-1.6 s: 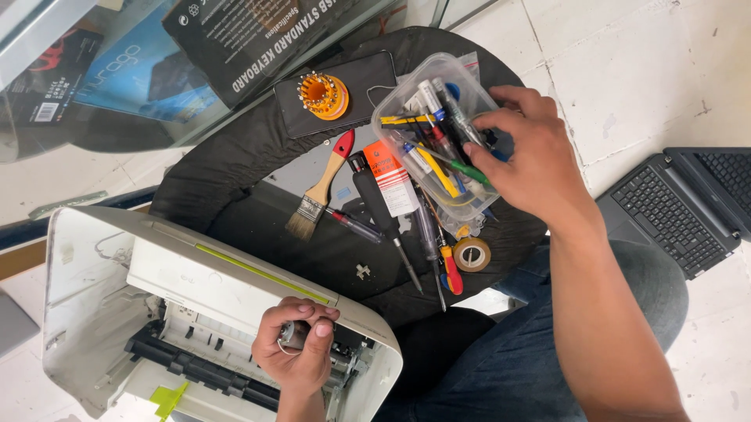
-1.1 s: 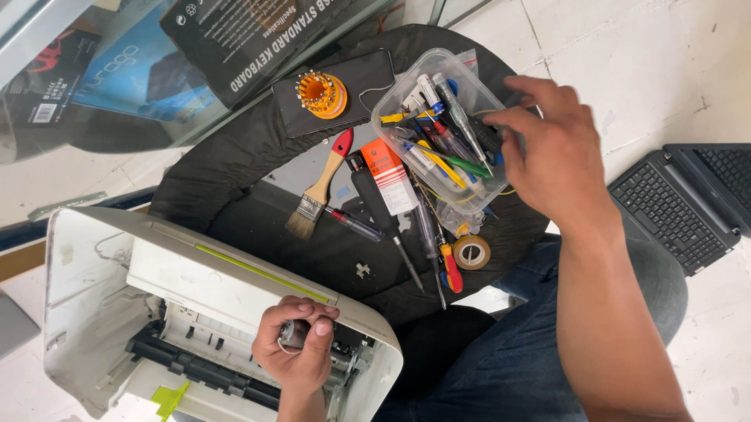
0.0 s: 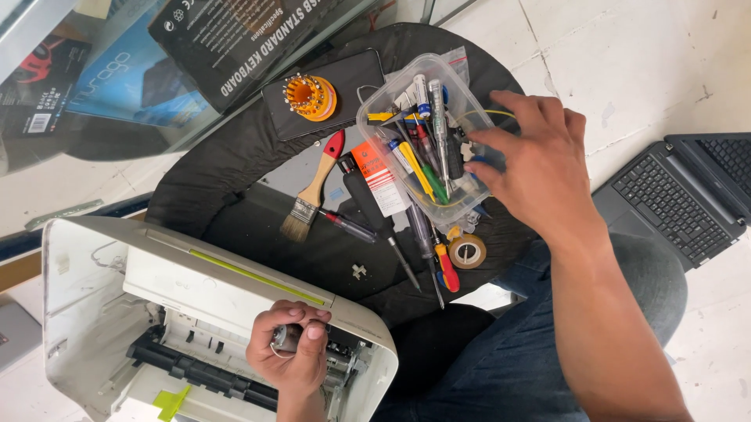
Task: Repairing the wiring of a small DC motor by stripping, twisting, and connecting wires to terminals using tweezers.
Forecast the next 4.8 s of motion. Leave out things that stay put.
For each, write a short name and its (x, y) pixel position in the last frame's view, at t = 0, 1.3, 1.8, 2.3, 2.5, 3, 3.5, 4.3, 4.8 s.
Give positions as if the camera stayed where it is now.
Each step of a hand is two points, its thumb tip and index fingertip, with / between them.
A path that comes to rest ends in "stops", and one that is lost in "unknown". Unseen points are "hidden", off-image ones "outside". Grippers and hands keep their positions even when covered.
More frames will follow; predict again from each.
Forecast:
clear plastic tub of tools: (429, 138) (434, 131) (434, 134) (438, 132) stops
blue plastic pry pick: (483, 162) hidden hidden hidden hidden hidden (508, 108) (472, 132) (515, 105)
right hand: (472, 172)/(474, 137) (432, 170)/(472, 139) (480, 143)/(460, 147) (508, 136)/(501, 106) (501, 157)/(503, 114) (499, 146)/(504, 127) (521, 104)/(513, 102) (478, 143)/(491, 115) (509, 107)/(527, 97)

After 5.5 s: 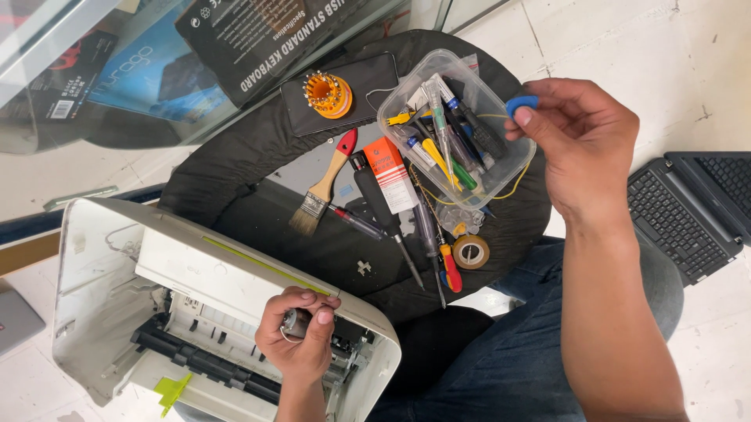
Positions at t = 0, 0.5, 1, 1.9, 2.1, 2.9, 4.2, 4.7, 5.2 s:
small DC motor with wires: (296, 322) (297, 324) (295, 319) outside outside outside outside outside outside
blue plastic pry pick: (522, 105) (510, 117) hidden hidden hidden hidden hidden hidden hidden
dark metal tweezers: hidden hidden hidden (442, 148) (439, 164) outside outside outside outside
left hand: (328, 309)/(313, 299) (328, 306)/(312, 299) (330, 298)/(310, 281) outside outside outside outside outside outside
right hand: (515, 111)/(530, 90) (516, 111)/(525, 104) (445, 139)/(428, 127) (476, 135)/(466, 124) (482, 157)/(478, 134) outside outside outside outside

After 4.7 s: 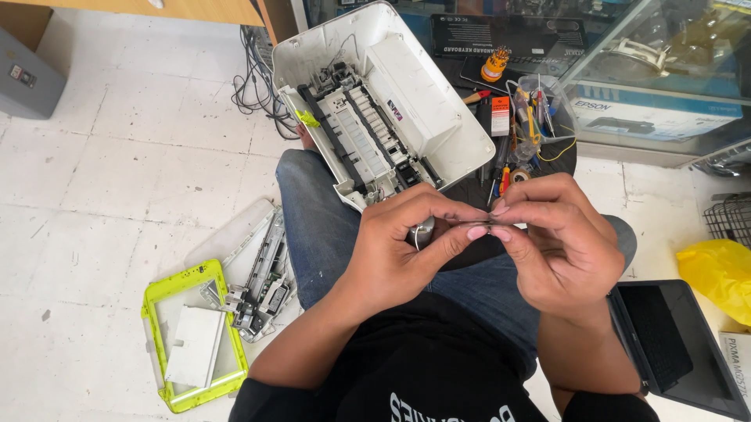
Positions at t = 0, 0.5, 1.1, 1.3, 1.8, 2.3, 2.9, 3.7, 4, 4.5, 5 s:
small DC motor with wires: (420, 232) (440, 239) (424, 238) (426, 241) (440, 253) (445, 265) (444, 265) (454, 262) (448, 258) (450, 254) (452, 243)
dark metal tweezers: (502, 224) (502, 219) (495, 224) (497, 228) (500, 256) (504, 278) (500, 279) (525, 239) (512, 235) (516, 241) (519, 229)
left hand: (481, 233)/(481, 217) (494, 234)/(492, 222) (480, 230)/(471, 221) (480, 235)/(474, 224) (486, 245)/(491, 233) (490, 259)/(501, 248) (490, 257)/(500, 246) (495, 246)/(495, 235) (484, 239)/(487, 229) (494, 248)/(497, 239) (494, 235)/(501, 226)
right hand: (495, 224)/(502, 214) (515, 236)/(512, 215) (495, 234)/(502, 216) (498, 236)/(504, 218) (516, 250)/(522, 237) (526, 270)/(529, 257) (521, 271)/(520, 259) (522, 250)/(523, 237) (512, 237)/(519, 231) (523, 240)/(526, 240) (525, 229)/(528, 229)

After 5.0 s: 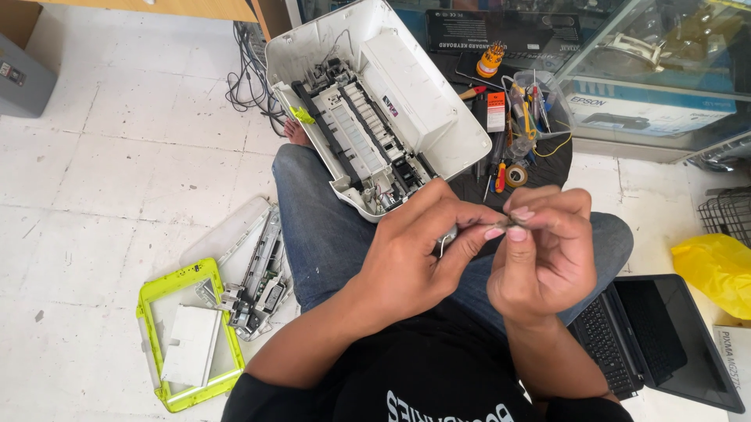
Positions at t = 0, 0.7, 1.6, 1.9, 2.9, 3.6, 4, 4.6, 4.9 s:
small DC motor with wires: (447, 237) hidden (448, 245) hidden hidden hidden hidden hidden (451, 190)
dark metal tweezers: (514, 223) (508, 193) (523, 223) (538, 226) (563, 233) (542, 211) (525, 201) (524, 199) (494, 220)
left hand: (489, 228)/(496, 219) (475, 215)/(478, 207) (494, 237)/(494, 218) (502, 234)/(508, 213) (503, 239)/(509, 227) (488, 228)/(510, 210) (497, 215)/(493, 199) (506, 203)/(507, 197) (484, 164)/(488, 155)
right hand: (521, 222)/(524, 222) (510, 193)/(516, 193) (523, 232)/(532, 211) (522, 226)/(539, 216) (537, 231)/(554, 228) (525, 223)/(539, 215) (515, 214)/(528, 203) (517, 212)/(520, 208) (490, 228)/(496, 219)

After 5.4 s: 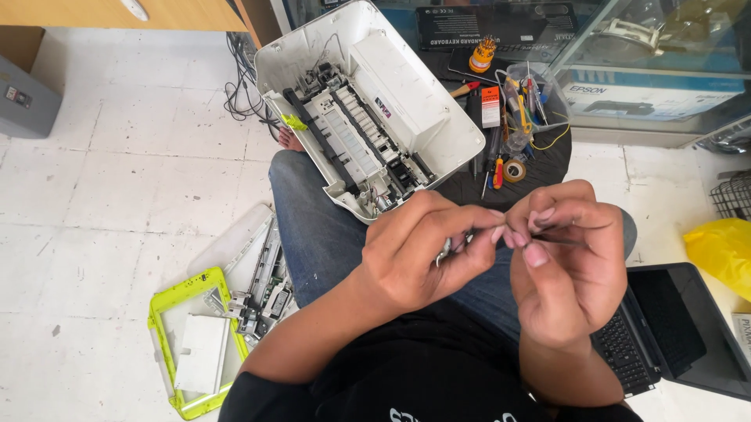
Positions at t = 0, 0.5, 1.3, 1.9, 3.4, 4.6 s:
small DC motor with wires: (446, 250) (445, 263) (442, 245) (441, 236) (429, 233) (431, 246)
dark metal tweezers: (552, 239) (578, 268) (550, 236) (546, 236) (536, 223) (539, 269)
left hand: (497, 226)/(492, 213) (506, 250)/(498, 237) (500, 241)/(495, 234) (489, 232)/(489, 237) (479, 230)/(472, 238) (492, 242)/(486, 241)
right hand: (537, 242)/(548, 228) (516, 252)/(521, 245) (553, 249)/(530, 202) (507, 232)/(519, 219) (525, 230)/(515, 184) (511, 247)/(533, 236)

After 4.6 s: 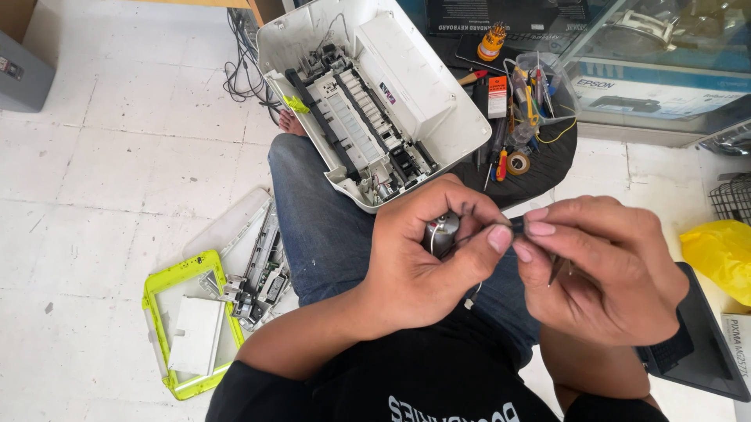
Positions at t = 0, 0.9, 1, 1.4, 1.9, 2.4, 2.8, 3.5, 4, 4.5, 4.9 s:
small DC motor with wires: (441, 233) (438, 249) (438, 248) (443, 244) (446, 246) stops
dark metal tweezers: (552, 260) (552, 286) (552, 287) (556, 284) (548, 290) (539, 289) (556, 292) (551, 293) (548, 294) (546, 303) (547, 303)
left hand: (506, 230)/(499, 229) (510, 248)/(501, 238) (509, 245)/(500, 238) (512, 247)/(511, 233) (506, 245)/(506, 242) (507, 240)/(502, 240) (515, 239)/(512, 242) (512, 241)/(512, 242) (508, 241)/(513, 243) stops
right hand: (523, 237)/(547, 226) (525, 253)/(544, 245) (523, 256)/(541, 244) (522, 252)/(537, 242) (518, 258)/(528, 251) (516, 255)/(526, 251) (524, 255)/(542, 250) (522, 257)/(536, 250) (520, 254)/(535, 245) (524, 264)/(535, 257) (521, 265)/(534, 255)

